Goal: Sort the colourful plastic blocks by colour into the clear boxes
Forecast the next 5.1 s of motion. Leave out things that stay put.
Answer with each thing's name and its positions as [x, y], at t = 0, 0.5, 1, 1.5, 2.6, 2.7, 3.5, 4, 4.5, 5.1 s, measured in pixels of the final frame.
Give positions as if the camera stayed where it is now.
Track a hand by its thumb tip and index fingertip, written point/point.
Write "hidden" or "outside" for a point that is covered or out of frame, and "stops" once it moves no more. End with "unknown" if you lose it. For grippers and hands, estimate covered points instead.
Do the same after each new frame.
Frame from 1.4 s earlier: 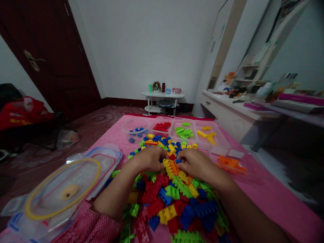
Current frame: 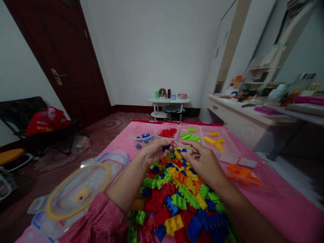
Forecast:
small blue block: [166, 148] [147, 140] hidden hidden hidden hidden hidden hidden hidden hidden
long red block: hidden hidden hidden hidden [178, 162] [182, 158] [189, 150] [186, 148] [166, 132] hidden
pile of mixed colourful blocks: [175, 196] [175, 196] [171, 188] [173, 182] [173, 201] [178, 200] [178, 194] stops
left hand: [173, 141]/[174, 140] [155, 127]/[153, 121] outside [209, 209]/[212, 191] [173, 182]/[170, 180] [170, 219]/[171, 205] [183, 150]/[179, 139] [164, 144]/[169, 140] [162, 149]/[166, 150] [162, 149]/[165, 148]
right hand: [184, 152]/[180, 143] [189, 150]/[185, 147] [199, 142]/[196, 141] [196, 143]/[193, 144] [178, 165]/[174, 160] [181, 161]/[179, 155] [183, 153]/[184, 148] [180, 149]/[179, 146] [167, 126]/[170, 118] [184, 153]/[184, 154]

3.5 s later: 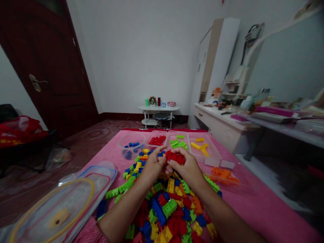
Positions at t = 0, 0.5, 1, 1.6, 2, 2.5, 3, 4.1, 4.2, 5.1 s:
long red block: [175, 157] [173, 156] [154, 141] hidden hidden hidden hidden hidden hidden hidden
green block: hidden hidden hidden hidden [197, 186] [186, 153] [177, 137] hidden hidden hidden
left hand: [170, 157]/[167, 147] [153, 152]/[157, 149] [151, 158]/[155, 158] [151, 158]/[154, 157] [152, 160]/[156, 160] [153, 161]/[157, 161] stops
right hand: [170, 161]/[170, 155] [167, 157]/[166, 154] [156, 135]/[158, 127] [171, 161]/[171, 161] [208, 191]/[196, 181] [180, 158]/[181, 158] [184, 136]/[185, 131] [209, 193]/[199, 176] [202, 196]/[195, 177] [188, 189]/[185, 185]

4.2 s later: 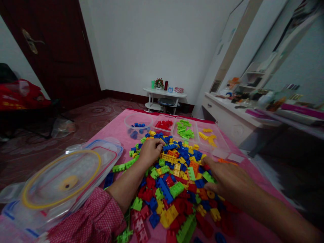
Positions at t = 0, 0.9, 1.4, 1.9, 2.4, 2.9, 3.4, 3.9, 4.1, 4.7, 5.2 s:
green block: [191, 173] [193, 172] [199, 173] [194, 169] [196, 157] [189, 130] hidden hidden hidden hidden hidden
pile of mixed colourful blocks: [172, 184] [172, 184] [172, 184] [172, 184] [172, 184] [172, 184] [172, 184] [167, 171] [166, 170] [171, 174] [171, 172]
left hand: [162, 145]/[165, 145] [161, 146]/[165, 145] [161, 146]/[165, 146] [188, 155]/[188, 151] [177, 159]/[183, 150] [178, 160]/[182, 155] [153, 129]/[158, 128] [143, 123]/[147, 122] stops
right hand: [210, 184]/[204, 165] [196, 176]/[192, 171] [192, 159]/[192, 156] [192, 155]/[192, 155] [196, 149]/[194, 149] [191, 123]/[191, 125] [160, 153]/[155, 152] [113, 186]/[121, 170] [123, 178]/[127, 174] [113, 188]/[116, 165] [107, 180]/[111, 173]

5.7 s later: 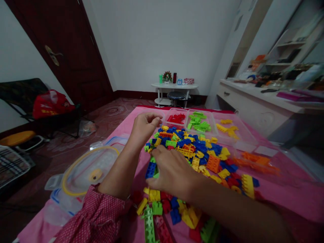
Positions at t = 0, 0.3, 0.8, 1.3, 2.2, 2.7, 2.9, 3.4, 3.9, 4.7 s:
bunch of green blocks: hidden [196, 149] [198, 150] [205, 144] [238, 132] hidden hidden hidden hidden hidden
bunch of green blocks: hidden hidden hidden hidden [212, 172] [212, 172] [212, 172] [209, 167] [204, 148] [204, 122]
pile of mixed colourful blocks: [190, 172] [182, 178] [191, 180] stops
left hand: [161, 119]/[163, 118] [172, 136]/[174, 132] [171, 134]/[175, 131] [203, 145]/[197, 132] [179, 148]/[178, 145] [171, 160]/[173, 153] [171, 153]/[174, 152] [188, 144]/[187, 142] [203, 143]/[192, 138] [175, 133]/[175, 130]
right hand: [150, 177]/[153, 160] [189, 157]/[191, 142] [193, 157]/[190, 142] [196, 147]/[191, 139] [247, 122]/[241, 125] [212, 142]/[211, 141] [210, 151]/[209, 153] [206, 171]/[202, 164] [200, 142]/[194, 143] [204, 115]/[211, 108]

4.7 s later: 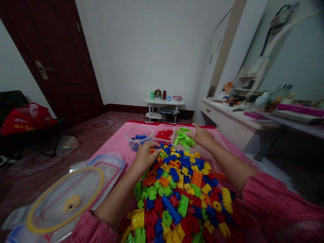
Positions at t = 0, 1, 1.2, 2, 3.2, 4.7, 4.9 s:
small blue block: hidden [183, 165] [191, 165] hidden hidden hidden hidden
left hand: [160, 150]/[161, 147] [156, 156]/[161, 150] [155, 152]/[160, 150] [170, 149]/[167, 157] [148, 122]/[140, 118] [143, 152]/[145, 154] [143, 153]/[144, 153]
right hand: [186, 132]/[192, 126] [181, 168]/[177, 162] [188, 169]/[186, 166] [169, 168]/[169, 157] [180, 155]/[177, 145] outside outside

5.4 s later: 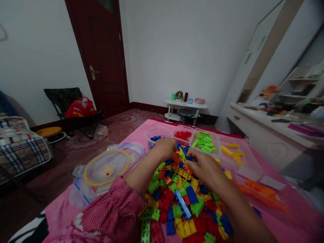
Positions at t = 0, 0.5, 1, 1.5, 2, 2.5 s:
pile of mixed colourful blocks: [185, 193] [185, 193] [190, 188] [194, 187] [188, 192] [188, 192]
left hand: [173, 154]/[176, 152] [168, 152]/[172, 153] [174, 142]/[178, 140] [168, 139]/[174, 141] [191, 140]/[191, 143] [191, 149]/[192, 151]
right hand: [189, 161]/[187, 159] [177, 169]/[175, 168] outside/[123, 215] [159, 230]/[155, 218] [191, 162]/[188, 157] [197, 166]/[194, 165]

